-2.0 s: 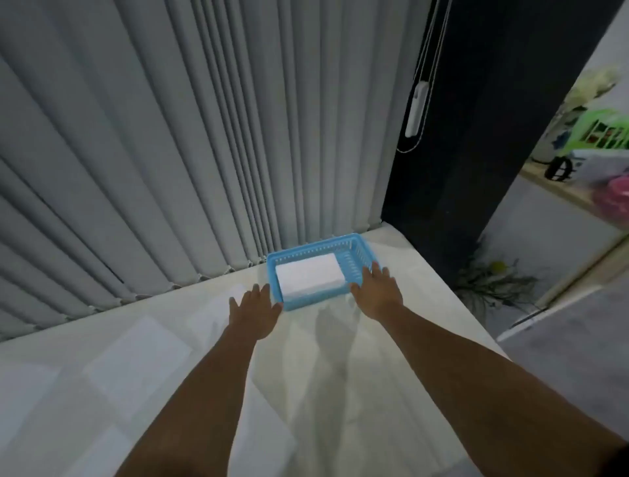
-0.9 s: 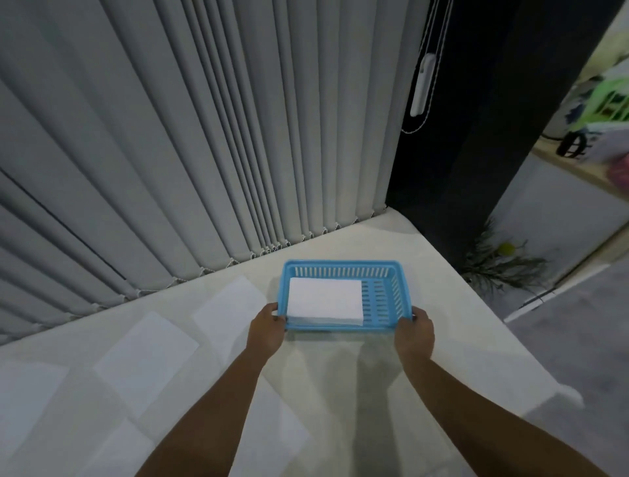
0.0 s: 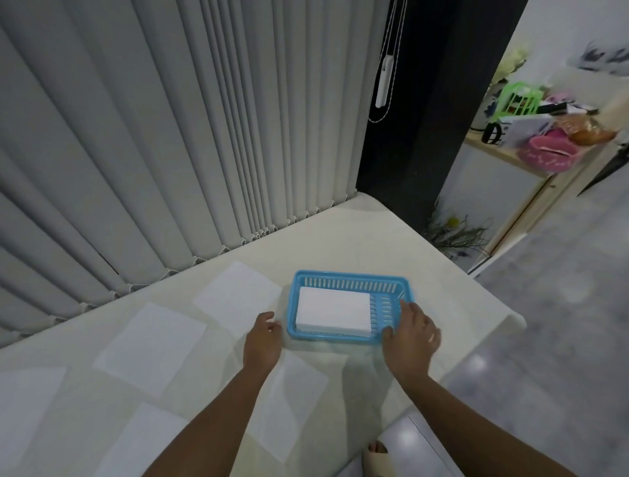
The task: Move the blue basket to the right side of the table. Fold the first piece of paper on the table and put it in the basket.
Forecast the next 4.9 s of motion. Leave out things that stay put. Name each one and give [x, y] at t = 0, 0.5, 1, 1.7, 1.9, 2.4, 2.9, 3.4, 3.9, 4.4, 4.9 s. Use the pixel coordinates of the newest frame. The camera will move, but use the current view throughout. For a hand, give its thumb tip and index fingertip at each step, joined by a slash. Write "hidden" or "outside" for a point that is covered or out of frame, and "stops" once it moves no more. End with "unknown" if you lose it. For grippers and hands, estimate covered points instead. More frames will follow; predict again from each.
white paper sheet: [285, 405] [285, 405] [278, 403] [280, 397] [283, 398] [276, 402] [279, 394] [241, 340] [282, 312] [330, 294] [337, 311]
left hand: [274, 323]/[271, 314] [238, 366]/[219, 352] [230, 384]/[231, 376] [290, 439]/[287, 422] [299, 416]/[267, 397] [293, 427]/[261, 409] [259, 415]/[252, 404] [270, 351]/[269, 353] [256, 316]/[259, 314] [297, 301]/[302, 312] [287, 312]/[293, 302]
right hand: [389, 333]/[403, 307] [286, 337]/[275, 315] [272, 342]/[255, 331] [311, 361]/[306, 362] [321, 385]/[297, 379] [300, 394]/[276, 361] [314, 372]/[294, 358] [293, 340]/[297, 354] [314, 313]/[319, 316] [364, 293]/[367, 298] [373, 305]/[373, 310]

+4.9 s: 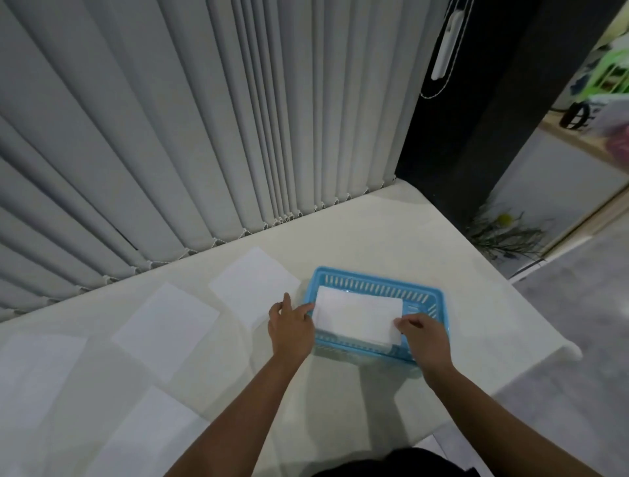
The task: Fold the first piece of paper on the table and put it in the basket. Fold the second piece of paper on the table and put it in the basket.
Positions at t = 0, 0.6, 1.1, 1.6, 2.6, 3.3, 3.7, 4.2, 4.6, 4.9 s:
white paper sheet: [254, 286] [254, 286] [254, 286] [254, 286] [254, 286] [256, 294] [266, 289] [262, 303] [264, 298] [248, 280]
left hand: [302, 312]/[310, 301] [296, 312]/[310, 301] [297, 312]/[312, 300] [337, 316]/[329, 287] [242, 289]/[230, 276] [227, 281]/[233, 275] [245, 294]/[249, 287] [247, 293]/[243, 283] [246, 296]/[243, 295] [244, 288]/[245, 285]
right hand: [399, 319]/[398, 324] [392, 317]/[391, 323] [390, 318]/[392, 320] [364, 328]/[375, 295] [287, 260]/[283, 248] [260, 260]/[247, 246] [281, 261]/[278, 263] [263, 287]/[257, 273] [273, 278]/[272, 261] [275, 281]/[274, 286]

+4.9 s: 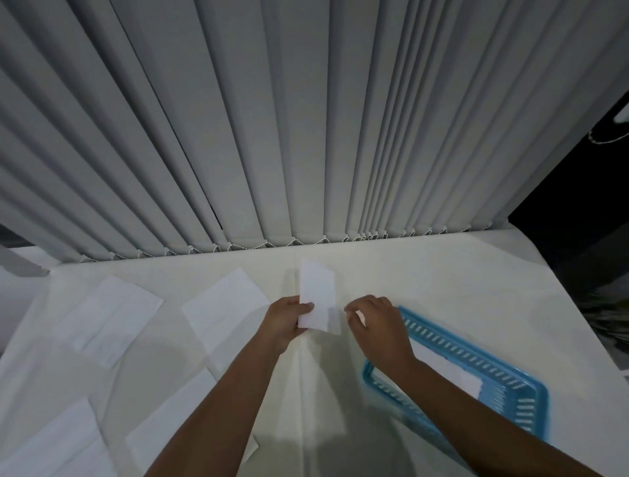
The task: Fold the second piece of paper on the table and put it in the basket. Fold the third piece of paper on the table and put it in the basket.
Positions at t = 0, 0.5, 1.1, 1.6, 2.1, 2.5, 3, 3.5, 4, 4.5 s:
white paper sheet: [318, 296] [333, 318] [381, 332] [433, 371] [432, 380] [427, 376] stops
left hand: [314, 306]/[315, 301] [330, 323]/[331, 319] [350, 322]/[353, 321] [382, 356]/[386, 360] [378, 356]/[378, 344] [375, 357]/[376, 345] [396, 367]/[389, 334] [397, 374]/[389, 336] [386, 395]/[371, 359] [284, 458]/[269, 420]
right hand: [350, 311]/[346, 314] [340, 329]/[336, 333] [413, 363]/[414, 369] [479, 394]/[481, 406] [481, 407]/[482, 415] [474, 400]/[471, 406] [453, 399]/[468, 376] [448, 417]/[464, 376] [453, 439]/[462, 384] [349, 458]/[359, 406]

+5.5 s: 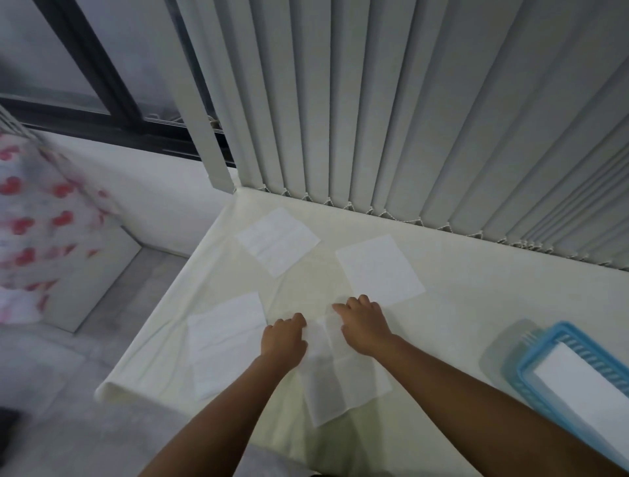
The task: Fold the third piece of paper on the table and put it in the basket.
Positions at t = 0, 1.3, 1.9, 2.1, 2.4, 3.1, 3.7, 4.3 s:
white paper sheet: [341, 369] [352, 374] [349, 380] [351, 380] [369, 347] [492, 340] [599, 403] [598, 398]
left hand: [302, 337]/[302, 323] [344, 396]/[341, 382] [331, 361]/[333, 344] [331, 359]/[335, 356] [364, 341]/[359, 328] [470, 334]/[473, 331] [529, 337]/[540, 339] [516, 344]/[539, 350]
right hand: [348, 321]/[336, 304] [365, 394]/[363, 350] [397, 378]/[395, 361] [399, 377]/[391, 370] [399, 395]/[395, 408] [524, 376]/[527, 389] outside outside

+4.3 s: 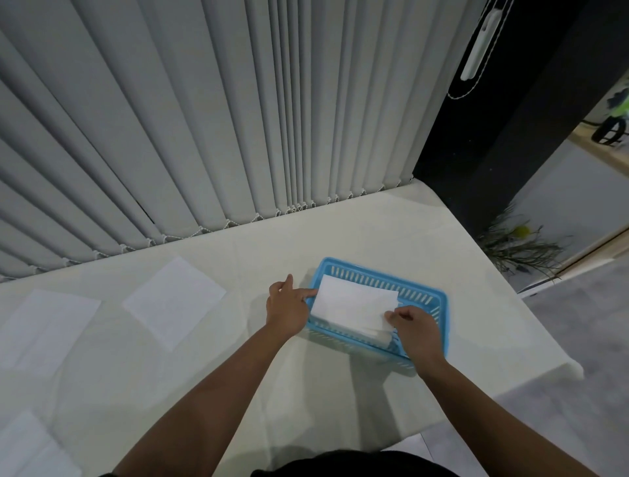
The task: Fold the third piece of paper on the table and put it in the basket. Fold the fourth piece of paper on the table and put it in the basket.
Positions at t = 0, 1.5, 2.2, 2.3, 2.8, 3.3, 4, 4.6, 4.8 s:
white paper sheet: [174, 302] [174, 302] [174, 302] [174, 302] [174, 302] [177, 311] [189, 308] [200, 308] [201, 308]
left hand: [294, 297]/[315, 290] [345, 315]/[326, 276] [298, 286]/[290, 265] [263, 286]/[256, 270] [152, 302]/[145, 290] [143, 300]/[135, 286] [163, 328]/[167, 313] [166, 316]/[163, 306] [170, 320]/[172, 321]
right hand: [388, 312]/[389, 319] [362, 326]/[373, 293] [341, 313]/[349, 299] [320, 302]/[323, 289] [193, 278]/[188, 265] [184, 276]/[177, 265] [213, 284]/[204, 287] [225, 318]/[230, 297] [222, 318]/[226, 305]

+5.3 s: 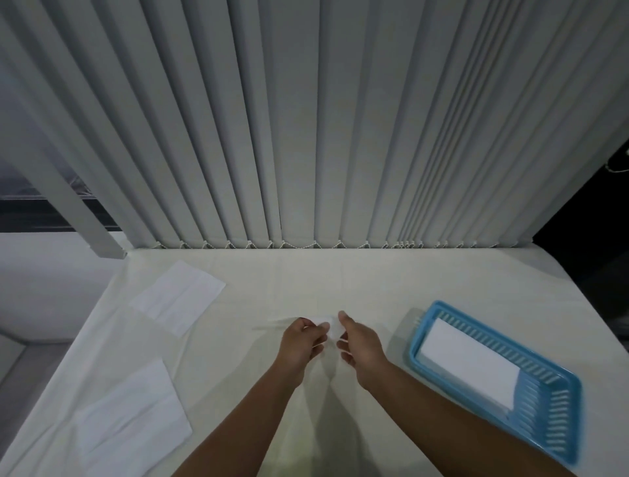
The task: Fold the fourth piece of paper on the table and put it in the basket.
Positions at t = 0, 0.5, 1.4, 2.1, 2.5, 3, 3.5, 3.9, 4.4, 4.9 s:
blue plastic basket: [494, 379] [494, 379] [494, 379] [494, 379] [494, 379] [494, 379] [494, 379] [494, 379] [482, 371] [428, 353]
white paper sheet: [329, 327] [390, 348] [474, 363] [466, 361] [466, 361] [472, 364] [467, 362] [470, 363] [464, 360] [464, 360]
left hand: [328, 325]/[319, 332] [355, 329]/[361, 339] [413, 336]/[423, 333] [406, 341]/[421, 338] [409, 341]/[420, 337] [461, 353]/[458, 325] [471, 373]/[448, 330] [466, 371]/[448, 329] [413, 349]/[406, 341] [357, 343]/[362, 339]
right hand: [342, 315]/[337, 331] [416, 352]/[423, 372] [522, 388]/[536, 403] [511, 381]/[511, 393] [509, 379]/[513, 391] [498, 370]/[507, 353] [488, 386]/[488, 351] [503, 393]/[496, 353] [562, 413]/[586, 400] [493, 381]/[506, 371]

